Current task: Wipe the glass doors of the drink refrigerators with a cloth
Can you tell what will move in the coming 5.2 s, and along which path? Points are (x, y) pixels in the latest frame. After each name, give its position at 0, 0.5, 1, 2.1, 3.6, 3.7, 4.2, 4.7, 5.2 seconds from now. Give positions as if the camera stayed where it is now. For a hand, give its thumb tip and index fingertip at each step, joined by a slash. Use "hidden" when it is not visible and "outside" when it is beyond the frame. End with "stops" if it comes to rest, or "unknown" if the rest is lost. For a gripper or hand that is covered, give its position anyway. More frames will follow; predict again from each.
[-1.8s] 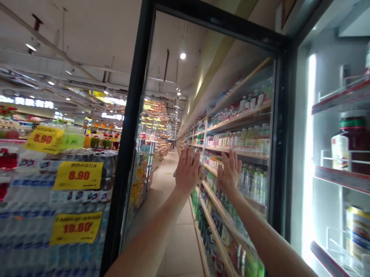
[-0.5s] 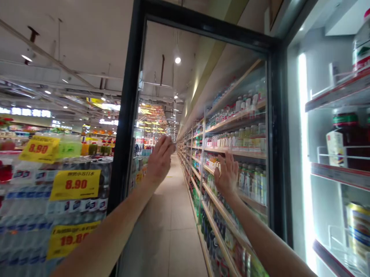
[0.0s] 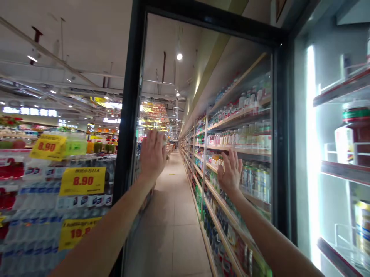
small crumpled pale cloth: (157, 146) (154, 144) (177, 137) (167, 159) (176, 165) (187, 181) (180, 166) (165, 149) (169, 153)
left hand: (173, 152)/(174, 139) (166, 150)/(166, 136) (190, 146)/(193, 134) (173, 168)/(177, 155) (179, 172)/(184, 159) (185, 180)/(192, 168) (183, 168)/(189, 155) (178, 157)/(180, 144) (182, 162)/(181, 145)

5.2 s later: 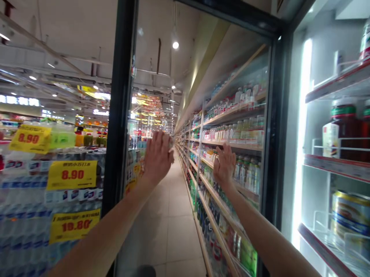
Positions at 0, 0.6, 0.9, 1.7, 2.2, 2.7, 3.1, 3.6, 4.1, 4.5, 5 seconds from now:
small crumpled pale cloth: (163, 146) (175, 168) (223, 158) (195, 161) (191, 174) (214, 162) (214, 147) (215, 155) (211, 169) (213, 169) (208, 177)
left hand: (176, 156)/(175, 139) (160, 175)/(158, 158) (164, 173)/(166, 158) stops
right hand: (217, 158)/(217, 147) (171, 175)/(171, 165) (215, 165)/(214, 156) (201, 169)/(198, 158) (196, 183)/(191, 173) (214, 170)/(212, 159) (214, 157)/(212, 146) (217, 164)/(214, 153) (213, 180)/(211, 168) (210, 182)/(209, 169) (209, 190)/(207, 178)

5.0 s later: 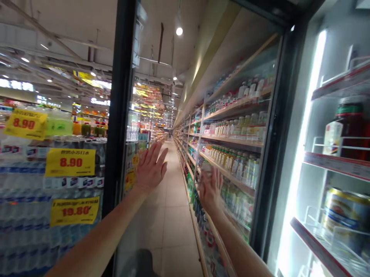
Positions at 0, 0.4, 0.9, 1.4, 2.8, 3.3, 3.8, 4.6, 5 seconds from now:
small crumpled pale cloth: (207, 171) (236, 175) (225, 179) (208, 178) (183, 171) (221, 154) (207, 148) (148, 133) (169, 102)
left hand: (165, 163)/(168, 149) (165, 162)/(168, 148) (152, 184)/(152, 170) (152, 182)/(152, 168) (152, 182)/(152, 168) (151, 183)/(152, 168) (151, 182)/(152, 168) (125, 176)/(121, 158) (134, 145)/(129, 123)
right hand: (207, 183)/(206, 172) (223, 183)/(227, 172) (214, 190)/(217, 177) (207, 192)/(206, 180) (190, 177)/(186, 166) (221, 161)/(227, 149) (204, 155)/(204, 143) (143, 155)/(135, 143) (162, 119)/(157, 105)

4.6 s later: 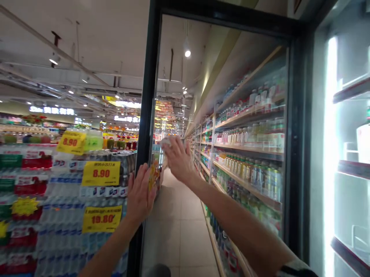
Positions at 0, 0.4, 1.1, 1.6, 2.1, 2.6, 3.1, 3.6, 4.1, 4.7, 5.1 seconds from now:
small crumpled pale cloth: (169, 146) (186, 118) (208, 120) (236, 126) (248, 126) (245, 127) (217, 130) (232, 124) (195, 111) (206, 137) (231, 138)
left hand: (153, 186)/(151, 170) (160, 158)/(156, 140) (183, 134)/(177, 118) (183, 134)/(177, 118) (183, 134)/(177, 118) (183, 134)/(178, 117) (185, 138)/(182, 122) (180, 144)/(175, 128) (170, 153)/(167, 136) (176, 156)/(171, 141) (182, 156)/(176, 140)
right hand: (165, 166)/(159, 156) (180, 134)/(176, 122) (212, 128)/(210, 116) (234, 134)/(234, 123) (244, 135)/(244, 124) (243, 135)/(243, 124) (221, 137)/(218, 125) (224, 132)/(225, 119) (187, 124)/(184, 111) (205, 143)/(202, 132) (223, 146)/(223, 135)

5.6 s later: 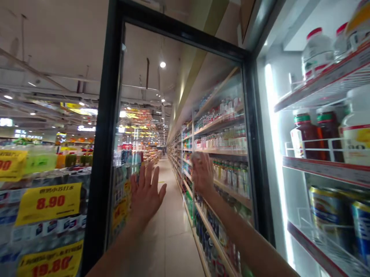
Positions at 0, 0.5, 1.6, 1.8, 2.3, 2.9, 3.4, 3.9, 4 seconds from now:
small crumpled pale cloth: (197, 160) (190, 163) (218, 156) (183, 168) (185, 173) (187, 153) (150, 163) (164, 171) (180, 160)
right hand: (198, 169)/(195, 158) (194, 169)/(190, 158) (207, 164)/(208, 152) (188, 175)/(184, 164) (191, 180)/(186, 170) (181, 163)/(179, 151) (152, 175)/(143, 166) (166, 185)/(158, 176) (177, 175)/(173, 163)

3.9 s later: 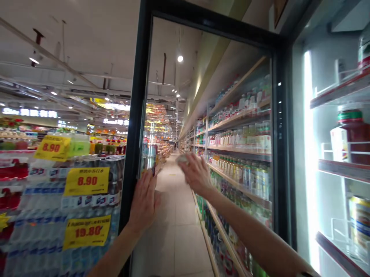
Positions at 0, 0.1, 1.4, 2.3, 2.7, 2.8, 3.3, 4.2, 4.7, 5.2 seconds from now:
small crumpled pale cloth: (185, 162) (200, 153) (242, 171) (258, 171) (238, 171) (239, 168) (216, 174) (226, 195) (218, 192) (233, 187)
left hand: (161, 191)/(158, 176) (168, 189)/(165, 174) (173, 187)/(169, 172) (175, 189)/(167, 171) (175, 189)/(169, 171) (175, 189)/(169, 171) (174, 188)/(169, 172) (164, 206)/(165, 191) stops
right hand: (186, 175)/(179, 166) (197, 167)/(193, 156) (230, 179)/(232, 167) (247, 178)/(247, 166) (230, 181)/(229, 169) (227, 180)/(228, 167) (210, 187)/(208, 174) (215, 205)/(216, 191) (212, 204)/(211, 190) (223, 197)/(226, 184)

